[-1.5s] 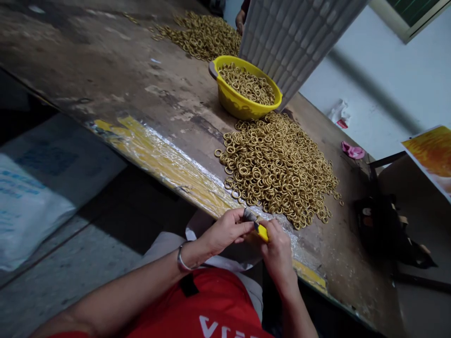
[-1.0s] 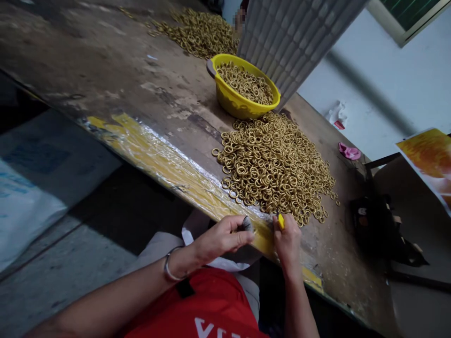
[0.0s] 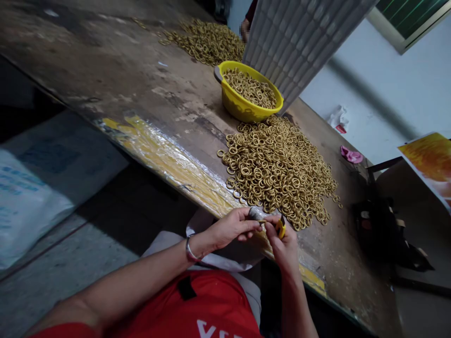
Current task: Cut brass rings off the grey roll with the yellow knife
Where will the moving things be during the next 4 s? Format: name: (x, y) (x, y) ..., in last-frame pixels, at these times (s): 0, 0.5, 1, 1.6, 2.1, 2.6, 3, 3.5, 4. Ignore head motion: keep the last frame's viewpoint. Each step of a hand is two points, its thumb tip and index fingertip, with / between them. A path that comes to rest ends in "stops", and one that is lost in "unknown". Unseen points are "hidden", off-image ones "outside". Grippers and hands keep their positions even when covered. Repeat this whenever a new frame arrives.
yellow utility knife: (282, 229) (266, 229) (274, 214) (288, 225) (279, 234) (272, 247) (264, 245) (261, 238) (282, 233)
left hand: (263, 225)/(259, 225) (262, 230)/(257, 233) (256, 221)/(249, 224) (262, 227)/(262, 226) (257, 230)/(255, 230) (253, 254)/(247, 248) (259, 245)/(250, 240) (259, 240)/(254, 242) (257, 237)/(250, 232)
right hand: (268, 225)/(264, 226) (277, 234)/(268, 224) (273, 212)/(272, 214) (275, 219)/(275, 229) (266, 227)/(264, 237) (257, 243)/(251, 246) (263, 247)/(256, 244) (276, 241)/(269, 235) (268, 229)/(263, 238)

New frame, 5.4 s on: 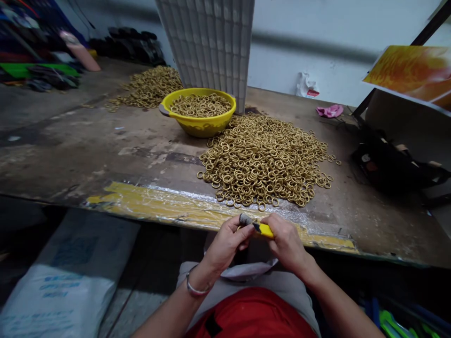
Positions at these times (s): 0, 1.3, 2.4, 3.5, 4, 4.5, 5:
yellow utility knife: (264, 229) (278, 214) (265, 220) (269, 218) (258, 229) (277, 205) (268, 198)
handful of brass rings: hidden (245, 237) hidden (237, 241) (237, 229) (252, 249) hidden
left hand: (256, 227)/(252, 231) (256, 219)/(258, 219) (256, 235)/(252, 238) (251, 222)/(252, 222) (253, 225)/(248, 230) (249, 254)/(246, 259) (253, 291)/(248, 301)
right hand: (271, 231)/(260, 228) (263, 215)/(264, 217) (279, 221)/(271, 221) (254, 217)/(255, 223) (267, 231)/(257, 230) (279, 206)/(276, 208) (270, 201)/(270, 203)

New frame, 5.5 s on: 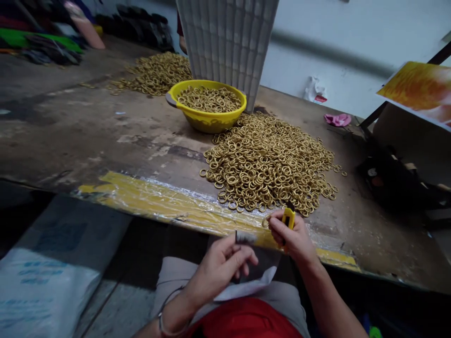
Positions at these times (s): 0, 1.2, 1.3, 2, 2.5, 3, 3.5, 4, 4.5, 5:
yellow utility knife: (288, 220) (265, 241) (263, 237) (273, 211) (278, 224) (272, 231) (262, 236) (260, 213) (278, 221) (264, 238)
brass ring: (266, 223) (259, 236) (257, 233) (231, 235) hidden hidden hidden hidden hidden hidden
left hand: (252, 251)/(252, 257) (257, 241)/(254, 251) (254, 240)/(251, 250) (237, 222)/(240, 226) (264, 232)/(262, 230) (260, 229)/(257, 230) (253, 235)/(251, 240) (246, 230)/(240, 234) (259, 227)/(255, 230) (260, 233)/(254, 236)
right hand: (271, 218)/(270, 224) (276, 241)/(265, 239) (276, 234)/(267, 233) (262, 213)/(263, 218) (263, 220)/(263, 225) (265, 230)/(259, 234) (273, 237)/(262, 234) (271, 217)/(265, 216) (265, 220)/(270, 231) (275, 243)/(264, 239)

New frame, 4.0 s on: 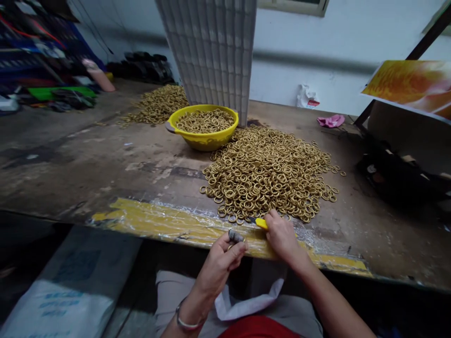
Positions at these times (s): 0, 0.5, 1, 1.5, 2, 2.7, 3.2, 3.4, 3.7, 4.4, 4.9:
yellow utility knife: (261, 223) (275, 229) (266, 249) (270, 234) (285, 218) (283, 242) (268, 251) (268, 241) (273, 214) (276, 237) (263, 246)
handful of brass rings: hidden hidden hidden hidden (242, 252) hidden hidden hidden (243, 250) (244, 262) (238, 261)
left hand: (245, 242)/(241, 247) (257, 238)/(255, 241) (258, 243)/(254, 248) (256, 251)/(252, 258) (250, 238)/(251, 242) (265, 250)/(260, 253) (260, 250)/(258, 253) (255, 256)/(253, 258) (245, 246)/(240, 253) (256, 241)/(257, 240) (251, 246)/(248, 249)
right hand: (273, 226)/(266, 226) (262, 230)/(268, 241) (277, 252)/(265, 250) (286, 235)/(279, 236) (289, 222)/(288, 225) (273, 241)/(275, 253) (279, 254)/(266, 250) (285, 241)/(275, 240) (282, 221)/(277, 219) (260, 237)/(261, 239) (270, 249)/(260, 249)

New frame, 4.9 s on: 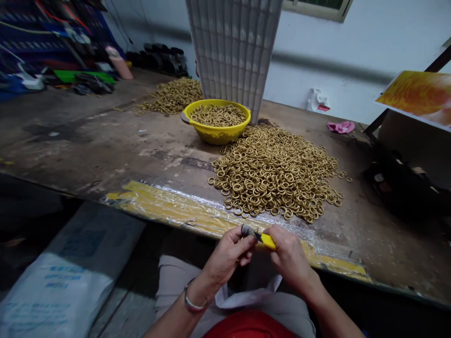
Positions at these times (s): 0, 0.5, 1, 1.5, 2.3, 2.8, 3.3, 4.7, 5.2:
yellow utility knife: (267, 240) (290, 219) (276, 206) (284, 224) (266, 239) (260, 216) (273, 224) (279, 217) (284, 219)
handful of brass rings: (244, 250) (238, 248) (237, 252) hidden hidden (246, 267) hidden hidden hidden
brass ring: hidden hidden hidden (264, 224) (256, 233) hidden hidden hidden hidden
brass ring: hidden hidden hidden hidden hidden hidden (261, 224) (248, 244) hidden
left hand: (257, 237)/(253, 241) (250, 250)/(250, 251) (247, 234)/(247, 240) (259, 230)/(257, 230) (257, 240)/(253, 247) (253, 276)/(244, 277) unknown
right hand: (274, 244)/(264, 243) (293, 225)/(287, 225) (278, 208)/(278, 211) (270, 221)/(271, 223) (275, 241)/(264, 239) (270, 224)/(268, 221) (264, 227)/(267, 232) (287, 222)/(281, 220) (273, 218)/(275, 227)

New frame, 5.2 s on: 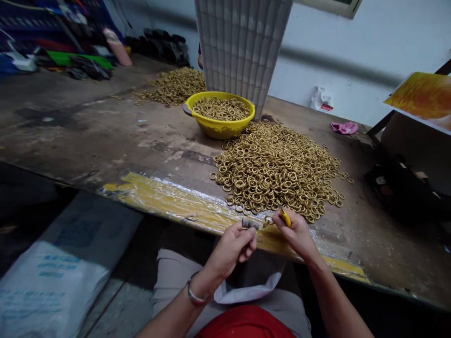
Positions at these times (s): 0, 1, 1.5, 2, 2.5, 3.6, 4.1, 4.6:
yellow utility knife: (286, 218) (269, 237) (288, 223) (280, 227) (278, 233) (291, 215) (291, 215) (273, 225)
brass ring: (268, 221) (259, 230) (252, 242) hidden hidden hidden hidden hidden
brass ring: hidden hidden hidden (258, 231) (256, 234) (247, 249) hidden hidden
left hand: (257, 228)/(252, 235) (259, 235)/(257, 240) (251, 248)/(249, 256) (255, 243)/(254, 234) (259, 240)/(256, 239) (247, 252)/(243, 255) (254, 236)/(251, 242) (256, 239)/(254, 242)
right hand: (276, 217)/(277, 226) (279, 244)/(266, 237) (279, 222)/(279, 230) (262, 228)/(261, 229) (260, 232)/(262, 232) (294, 220)/(287, 217) (278, 216)/(281, 223) (260, 226)/(266, 243)

